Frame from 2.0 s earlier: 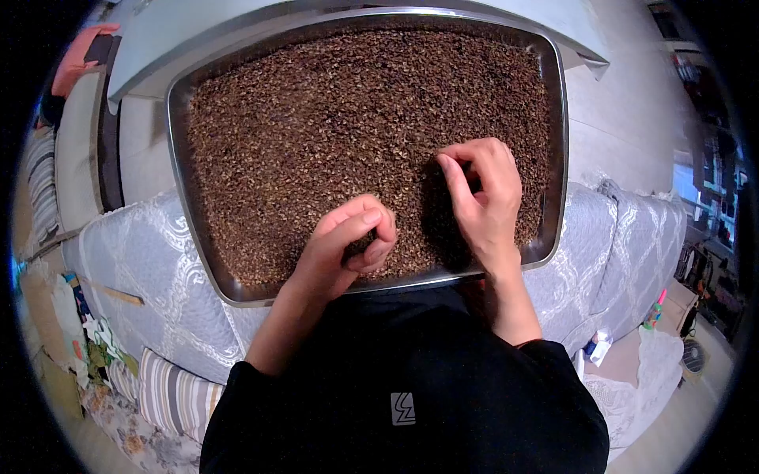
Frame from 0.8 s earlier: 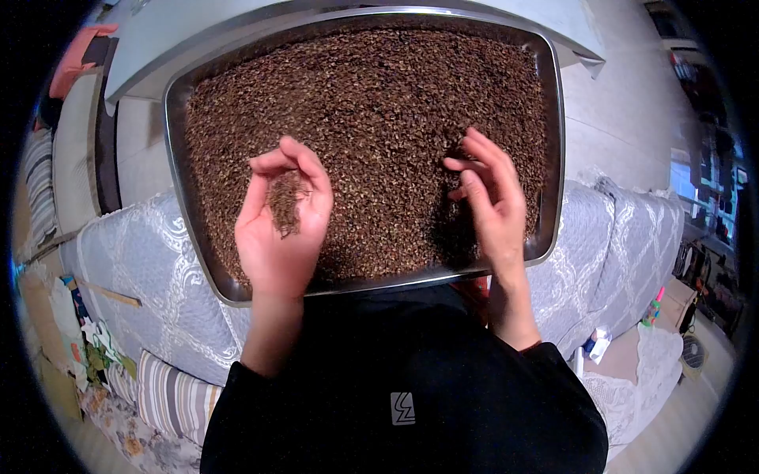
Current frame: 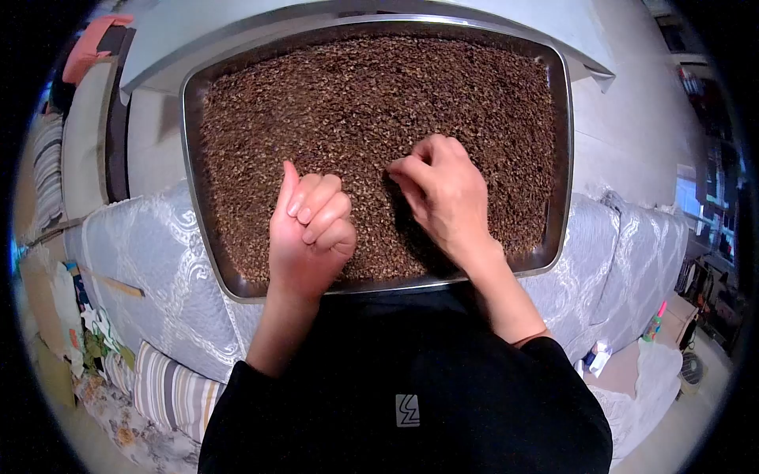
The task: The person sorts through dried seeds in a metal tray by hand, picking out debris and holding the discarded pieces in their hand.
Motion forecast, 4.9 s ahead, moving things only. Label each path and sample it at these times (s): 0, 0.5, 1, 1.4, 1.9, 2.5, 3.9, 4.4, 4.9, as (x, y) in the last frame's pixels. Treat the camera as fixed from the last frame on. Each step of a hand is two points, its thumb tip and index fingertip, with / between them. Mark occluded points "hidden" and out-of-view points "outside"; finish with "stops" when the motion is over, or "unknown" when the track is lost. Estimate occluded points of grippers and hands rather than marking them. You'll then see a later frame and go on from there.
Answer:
handful of brown seed debris and stems: (332, 228) (365, 230) (388, 229) hidden hidden hidden hidden hidden (384, 223)
left hand: (288, 166)/(292, 206) (365, 190)/(383, 207) (386, 187)/(404, 200) (379, 175)/(373, 212) (422, 203)/(447, 209) (420, 202)/(433, 209) (348, 171)/(348, 215) (408, 211)/(421, 211) (424, 219)/(425, 210)
right hand: (406, 176)/(405, 169) (441, 201)/(452, 198) (448, 221)/(451, 211) (495, 179)/(502, 177) (525, 189)/(515, 194) (448, 213)/(444, 208) (430, 216)/(439, 210) (464, 209)/(461, 194) (440, 223)/(434, 202)

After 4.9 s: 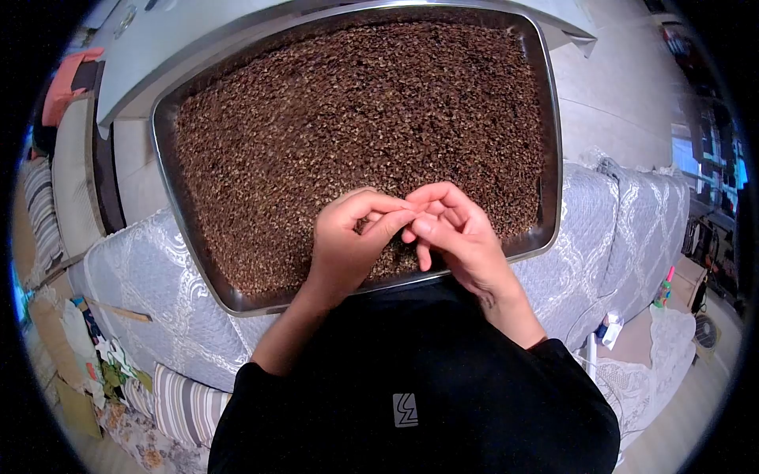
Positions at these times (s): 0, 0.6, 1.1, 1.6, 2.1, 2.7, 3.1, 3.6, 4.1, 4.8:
handful of brown seed debris and stems: (361, 225) (366, 228) (362, 226) (343, 238) (366, 214) (366, 225) (356, 234) (339, 250) (344, 237) hidden
left hand: (402, 216)/(402, 206) (403, 217)/(399, 218) (397, 214)/(395, 217) (340, 209)/(357, 222) (405, 205)/(402, 207) (396, 223)/(389, 230) (395, 216)/(392, 225) (333, 219)/(350, 240) (349, 182)/(370, 206) (391, 191)/(399, 196)
right hand: (417, 219)/(410, 197) (415, 222)/(405, 219) (412, 240)/(420, 234) (465, 152)/(469, 142) (439, 195)/(438, 183) (410, 237)/(412, 224) (405, 235)/(416, 225) (467, 152)/(472, 142) (470, 155)/(459, 150) (404, 194)/(386, 177)

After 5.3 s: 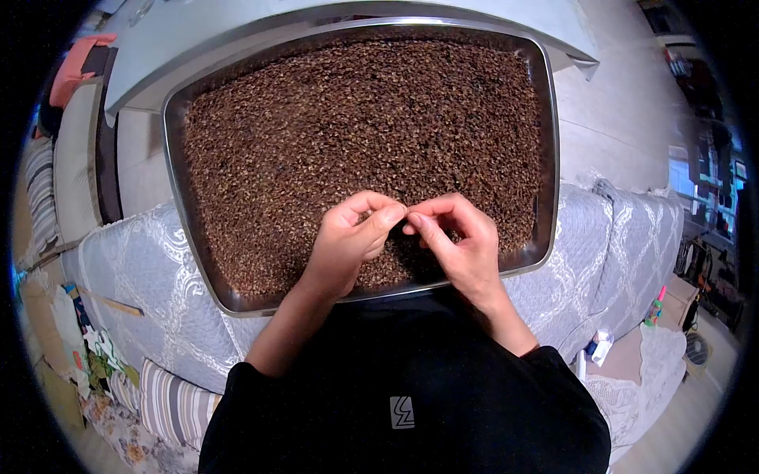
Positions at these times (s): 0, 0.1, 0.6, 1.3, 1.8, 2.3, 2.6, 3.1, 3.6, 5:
handful of brown seed debris and stems: hidden hidden hidden hidden hidden hidden (361, 247) (385, 248) (352, 240) hidden
left hand: (392, 210)/(398, 213) (393, 210)/(400, 213) (369, 194)/(375, 201) (390, 222)/(393, 226) (350, 236)/(349, 259) (341, 233)/(356, 265) (375, 202)/(383, 234) (390, 202)/(408, 224) (363, 194)/(380, 206) (334, 176)/(333, 230)
right hand: (412, 221)/(415, 212) (413, 218)/(418, 208) (415, 240)/(427, 230) (407, 228)/(413, 208) (434, 224)/(438, 207) (444, 187)/(453, 182) (461, 191)/(452, 192) (407, 226)/(417, 220) (461, 153)/(467, 140) (443, 170)/(449, 160)

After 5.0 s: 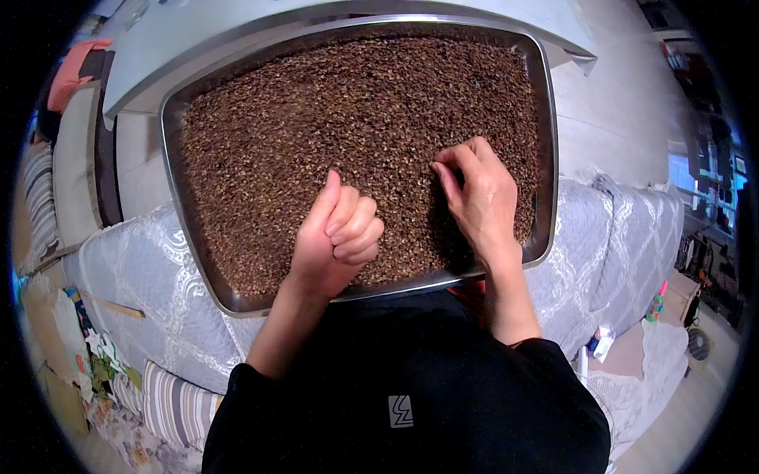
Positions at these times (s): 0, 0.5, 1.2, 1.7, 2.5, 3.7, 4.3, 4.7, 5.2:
handful of brown seed debris and stems: hidden (337, 221) (349, 223) (356, 224) hidden hidden hidden hidden hidden
left hand: (331, 175)/(330, 229) (335, 176)/(350, 197) (399, 204)/(405, 194) (360, 186)/(376, 213) (354, 188)/(389, 181) (393, 209)/(412, 215) (398, 204)/(415, 214) (398, 204)/(407, 202) (367, 191)/(378, 200)
right hand: (441, 167)/(447, 157) (473, 170)/(453, 164) (417, 209)/(401, 174) (405, 226)/(400, 209) (454, 181)/(462, 168) (452, 202)/(451, 181) (426, 210)/(411, 193) (415, 214)/(407, 221) (404, 242)/(415, 252)

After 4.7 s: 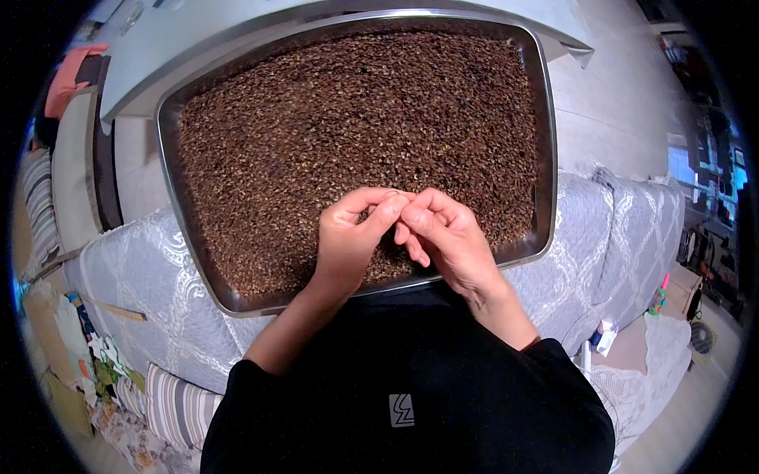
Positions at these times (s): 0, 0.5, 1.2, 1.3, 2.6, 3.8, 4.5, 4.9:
left hand: (394, 200)/(403, 198) (362, 187)/(373, 196) (381, 208)/(388, 217) (372, 204)/(377, 218) (398, 211)/(415, 206) (335, 221)/(340, 261) (400, 213)/(409, 202) (388, 201)/(398, 206)
right hand: (411, 208)/(404, 216) (401, 237)/(412, 247) (395, 234)/(396, 233) (399, 237)/(402, 234) (421, 214)/(421, 203) (425, 188)/(430, 178) (439, 188)/(424, 181) (409, 205)/(398, 193)

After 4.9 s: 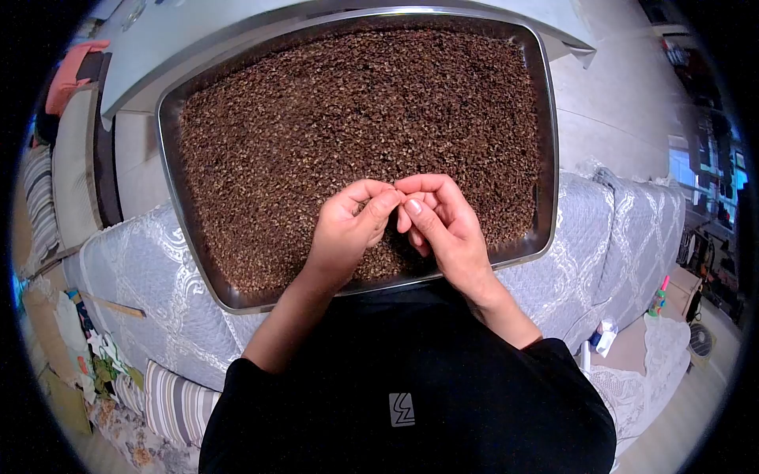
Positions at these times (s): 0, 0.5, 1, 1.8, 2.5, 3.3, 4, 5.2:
left hand: (389, 197)/(399, 202) (391, 203)/(401, 216) (404, 214)/(406, 217) (382, 218)/(384, 228) (336, 233)/(352, 244) (387, 206)/(405, 202) (355, 186)/(364, 195) (404, 203)/(410, 188)
right hand: (411, 202)/(399, 189) (397, 218)/(391, 195) (412, 209)/(402, 205) (420, 215)/(415, 212) (455, 179)/(458, 170) (450, 187)/(445, 173) (414, 217)/(405, 206) (414, 208)/(414, 202)

